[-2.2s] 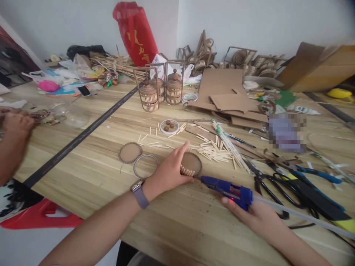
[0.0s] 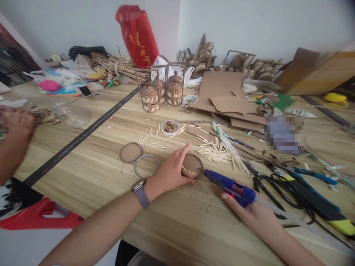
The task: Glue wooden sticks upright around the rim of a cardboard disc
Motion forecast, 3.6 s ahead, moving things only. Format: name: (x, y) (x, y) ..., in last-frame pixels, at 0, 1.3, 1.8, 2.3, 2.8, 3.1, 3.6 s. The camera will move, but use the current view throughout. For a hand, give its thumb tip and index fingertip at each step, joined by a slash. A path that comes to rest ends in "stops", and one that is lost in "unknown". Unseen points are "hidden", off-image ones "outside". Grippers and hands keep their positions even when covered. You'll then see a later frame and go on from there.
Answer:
blue hot glue gun: (233, 188) (228, 209) stops
short wooden stick: hidden hidden (217, 155) (199, 176) stops
right hand: (222, 192)/(223, 194) (223, 159)/(222, 165) (224, 162)/(216, 162) (201, 176)/(199, 179) (201, 175)/(198, 180) stops

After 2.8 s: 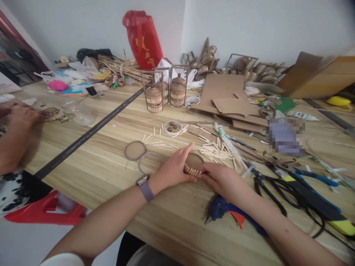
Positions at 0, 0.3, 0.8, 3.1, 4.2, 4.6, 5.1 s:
blue hot glue gun: (229, 207) (229, 207) (229, 207) (240, 202) (232, 190) stops
left hand: (197, 183)/(194, 142) (198, 184)/(196, 142) (198, 178)/(198, 144) (194, 176)/(197, 143) stops
right hand: (203, 173)/(200, 178) (202, 173)/(201, 179) (201, 171)/(201, 179) (256, 210)/(245, 199) (224, 196)/(220, 191) (223, 195)/(221, 194) (222, 193)/(221, 192)

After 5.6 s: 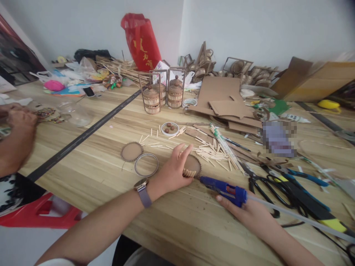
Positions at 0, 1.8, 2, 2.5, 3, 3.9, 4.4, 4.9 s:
blue hot glue gun: (226, 190) (227, 206) stops
short wooden stick: hidden hidden hidden (218, 158) (201, 175) (197, 176) stops
right hand: (216, 194)/(216, 194) (234, 186)/(244, 197) (232, 170)/(232, 171) (225, 165)/(220, 159) (202, 175)/(201, 177) stops

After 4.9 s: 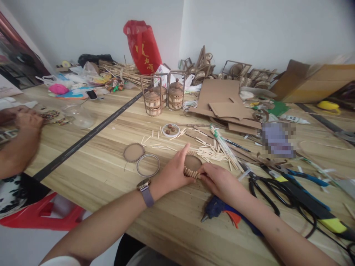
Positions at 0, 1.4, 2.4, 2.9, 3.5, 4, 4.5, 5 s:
blue hot glue gun: (226, 206) (227, 205) (246, 185) (238, 185) (227, 187) stops
left hand: (195, 182)/(189, 142) (194, 178)/(191, 143) (190, 174)/(188, 142) stops
right hand: (202, 174)/(199, 179) (223, 195)/(235, 203) (239, 198)/(234, 191) (226, 192)/(223, 188) (219, 191)/(217, 191) stops

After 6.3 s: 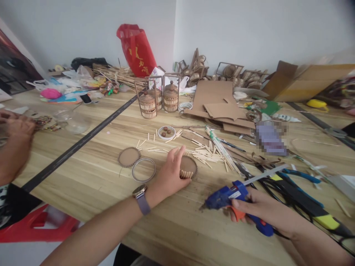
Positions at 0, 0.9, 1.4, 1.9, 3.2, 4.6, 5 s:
blue hot glue gun: (231, 198) (223, 203) (223, 203) (223, 203) (223, 203) (222, 199) (221, 196)
short wooden stick: hidden hidden (208, 166) (195, 177) (194, 175) hidden hidden
right hand: (226, 199)/(229, 215) (210, 162)/(206, 159) (211, 169)/(211, 172) (198, 176)/(195, 179) (198, 174)/(199, 178) (230, 213)/(232, 207) (232, 207)/(231, 203)

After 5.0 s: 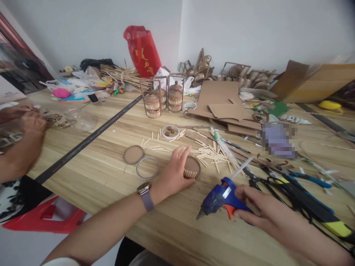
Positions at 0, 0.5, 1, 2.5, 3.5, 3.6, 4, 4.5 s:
blue hot glue gun: (224, 197) (238, 188) (228, 192) (227, 192) (226, 202) stops
short wooden stick: hidden hidden hidden hidden hidden hidden (214, 162) (198, 176)
right hand: (235, 207)/(234, 204) (226, 195)/(223, 193) (221, 197)/(217, 194) (219, 194)/(217, 193) (222, 169)/(226, 174) (218, 165)/(220, 167) (216, 164)/(211, 161) (201, 175)/(200, 177)

